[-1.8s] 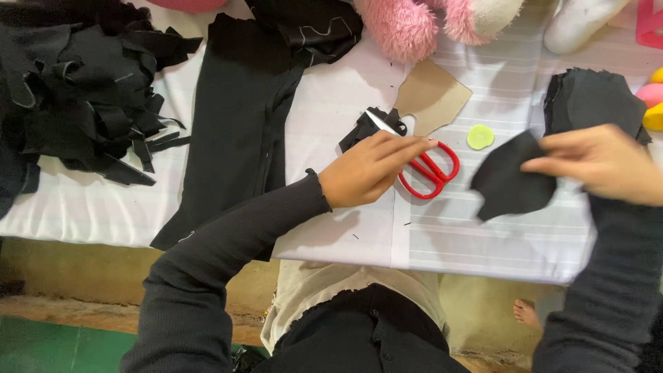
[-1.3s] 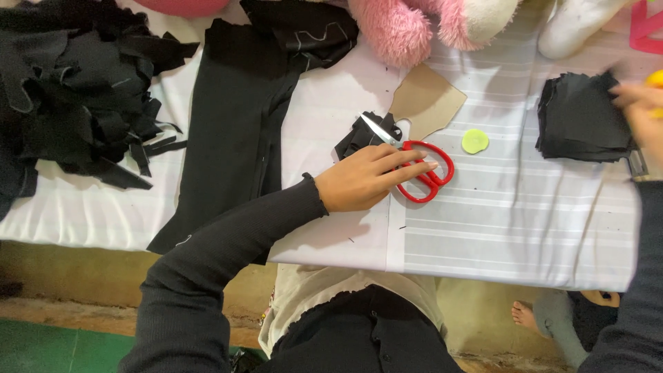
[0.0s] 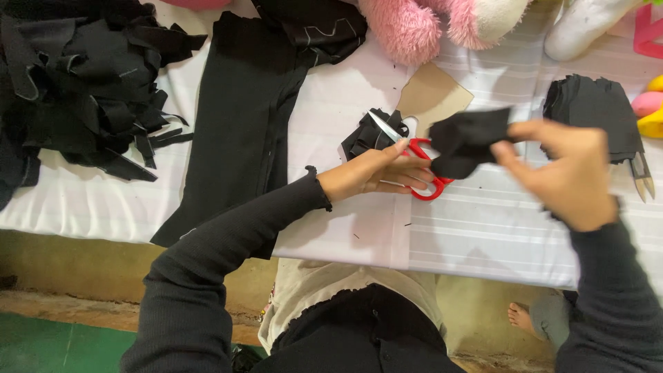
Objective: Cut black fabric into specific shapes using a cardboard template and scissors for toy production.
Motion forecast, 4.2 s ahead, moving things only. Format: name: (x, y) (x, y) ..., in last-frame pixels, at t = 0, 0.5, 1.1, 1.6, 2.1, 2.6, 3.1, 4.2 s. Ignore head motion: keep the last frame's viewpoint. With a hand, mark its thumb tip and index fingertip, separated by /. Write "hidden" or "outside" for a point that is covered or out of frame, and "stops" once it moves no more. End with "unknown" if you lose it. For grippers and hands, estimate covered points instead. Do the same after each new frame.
black fabric cutout: (466, 142) (409, 148) (412, 159) stops
black fabric cutout: (466, 142) (409, 148) (412, 159) stops
left hand: (405, 140)/(431, 164) (408, 152)/(417, 140) (408, 157)/(421, 133) (407, 152)/(413, 118) (402, 156)/(419, 123) (396, 155)/(416, 104) (396, 162)/(420, 110) (404, 146)/(413, 104)
right hand: (503, 147)/(509, 136) (419, 188)/(426, 173) (435, 140)/(432, 125) (439, 135)/(445, 115) (437, 133)/(439, 127) (446, 136)/(445, 135) (436, 140)/(438, 129) (448, 135)/(456, 127)

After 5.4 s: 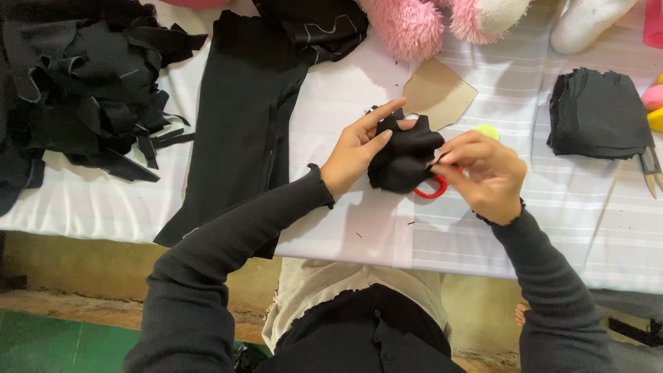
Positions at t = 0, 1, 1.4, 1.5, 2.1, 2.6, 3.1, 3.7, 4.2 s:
black fabric cutout: (402, 161) (401, 158) (402, 153) (402, 155) (406, 160) (439, 140) (459, 140) (431, 152) (422, 149)
black fabric cutout: (406, 147) (399, 160) (397, 159) (397, 160) (397, 165) (404, 164) (385, 190) stops
left hand: (389, 132)/(403, 100) (409, 153)/(412, 139) (408, 141)/(409, 129) (404, 139)/(409, 127) (406, 142)/(417, 126) (402, 153)/(416, 128) (381, 149)/(411, 137) (395, 129)/(416, 129) (405, 144)/(412, 133)
right hand: (433, 169)/(442, 160) (434, 140)/(464, 100) (430, 143)/(467, 103) (425, 145)/(456, 108) (429, 144)/(430, 136) (472, 121)/(476, 115) (479, 115)/(486, 108) (458, 127)/(456, 116) (455, 124)/(448, 116)

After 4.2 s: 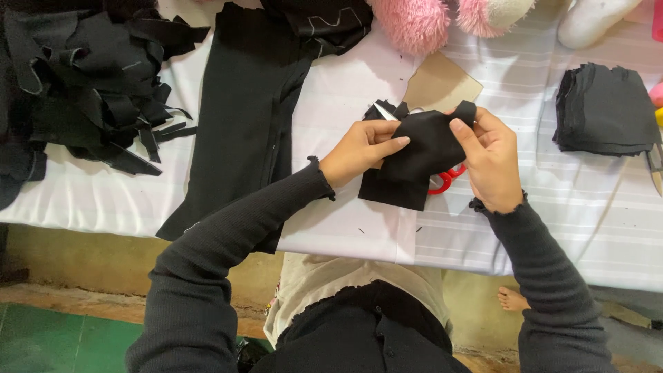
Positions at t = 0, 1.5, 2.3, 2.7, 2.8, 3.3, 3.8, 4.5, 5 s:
black fabric cutout: (425, 145) (422, 152) (416, 164) (415, 170) (415, 170) (419, 172) (419, 171) (415, 179) (422, 164)
left hand: (407, 140)/(415, 129) (399, 135)/(407, 133) (400, 149)/(413, 126) (400, 149)/(416, 129) (399, 147)/(415, 127) (401, 150)/(414, 116) (398, 141)/(413, 110) (399, 146)/(413, 111) (411, 163)/(424, 95)
right hand: (459, 120)/(452, 111) (446, 127)/(438, 124) (423, 147)/(425, 138) (418, 153)/(419, 144) (418, 152)/(422, 143) (418, 148)/(417, 131) (439, 185)/(434, 183) (414, 157)/(411, 149) (413, 176)/(415, 143)

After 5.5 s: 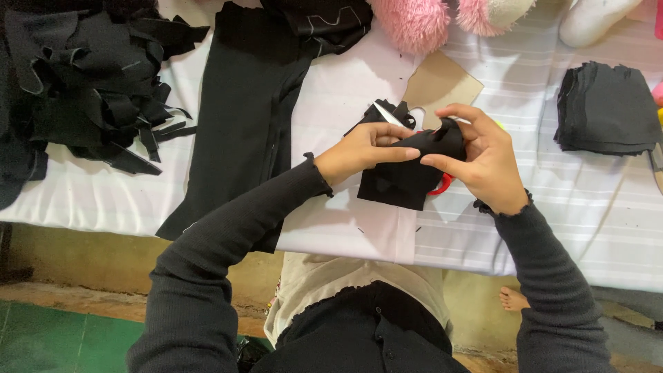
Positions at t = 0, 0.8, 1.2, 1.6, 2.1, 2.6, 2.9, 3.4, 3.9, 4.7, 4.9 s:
black fabric cutout: (425, 153) (412, 149) (421, 142) (419, 140) (419, 144) (419, 143) (412, 150) (401, 176) (396, 178) (401, 189) (399, 189)
left hand: (416, 155)/(418, 137) (420, 147)/(431, 145) (418, 135)/(437, 121) (415, 130)/(432, 114) (416, 133)/(431, 121) (415, 135)/(428, 132) (406, 131)/(411, 119) (383, 156)/(385, 133) (382, 152)/(382, 144) (395, 166)/(400, 162) (397, 163)/(404, 154)
right hand: (423, 160)/(438, 111) (423, 154)/(452, 98) (443, 133)/(465, 105) (441, 134)/(455, 121) (444, 133)/(448, 130) (445, 130)/(450, 113) (435, 149)/(443, 109) (419, 179)/(417, 137) (420, 186)/(416, 142) (424, 182)/(427, 123) (423, 177)/(422, 124)

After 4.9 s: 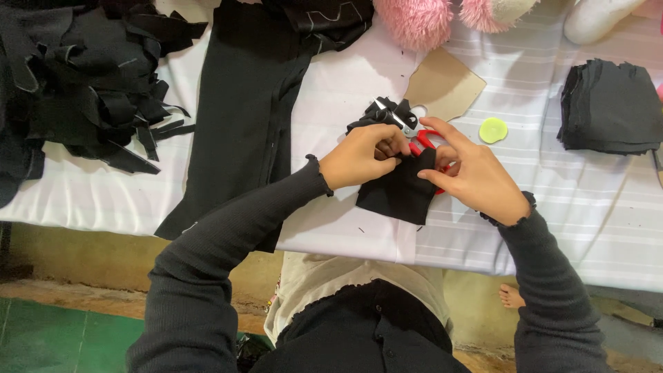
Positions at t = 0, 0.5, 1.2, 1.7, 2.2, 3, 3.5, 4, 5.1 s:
red-handled scissors: (425, 142) (425, 142) (425, 142) (425, 142) (425, 142) (425, 142) (425, 142) (425, 142) (461, 131)
black fabric cutout: (400, 188) (398, 184) (400, 181) (402, 178) (424, 165) hidden hidden (619, 111) (619, 111)
black fabric cutout: (398, 190) (397, 186) (399, 183) (400, 180) (420, 164) hidden hidden hidden hidden
bunch of black fabric offcuts: (381, 115) (381, 115) (381, 115) (381, 115) (381, 115) (381, 115) (381, 115) (383, 138) (370, 111)
left hand: (398, 162)/(405, 153) (401, 157)/(410, 143) (401, 155)/(416, 124) (406, 151)/(415, 118) (416, 141)/(433, 118) (389, 133)/(406, 100) (384, 132)/(407, 103) (389, 161)/(384, 109) (363, 122)/(364, 81)
right hand: (424, 176)/(423, 122) (427, 178)/(427, 138) (432, 172)/(437, 126) (430, 171)/(438, 122) (432, 169)/(418, 134) unknown

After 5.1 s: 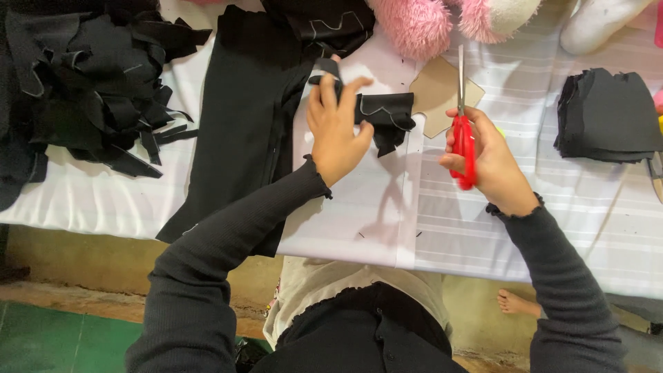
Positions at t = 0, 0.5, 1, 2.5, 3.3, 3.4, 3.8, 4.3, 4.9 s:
red-handled scissors: (462, 130) (459, 139) (469, 137) (467, 143) (471, 135) (472, 139) (469, 142) (460, 154) (477, 145)
bunch of black fabric offcuts: (373, 112) (391, 125) (397, 132) (69, 43) stops
chalk-marked black fabric piece: (334, 26) (334, 26) (334, 26) (330, 27) (392, 59) (422, 88) (402, 134) (405, 129) (414, 148)
left hand: (364, 124)/(367, 83) (386, 119)/(384, 114) (389, 128)/(395, 101) (321, 56)/(292, 61) (373, 41)/(364, 33) (397, 60)/(386, 49) (386, 80)/(395, 80) (392, 84)/(393, 72) (409, 115)/(420, 96)
right hand: (434, 165)/(448, 114) (434, 141)/(442, 121) (445, 138)/(453, 122) (441, 141)/(448, 126) (452, 134)/(450, 125) (457, 141)/(447, 129) (442, 161)/(454, 101) (423, 176)/(438, 146) (440, 161)/(454, 132)

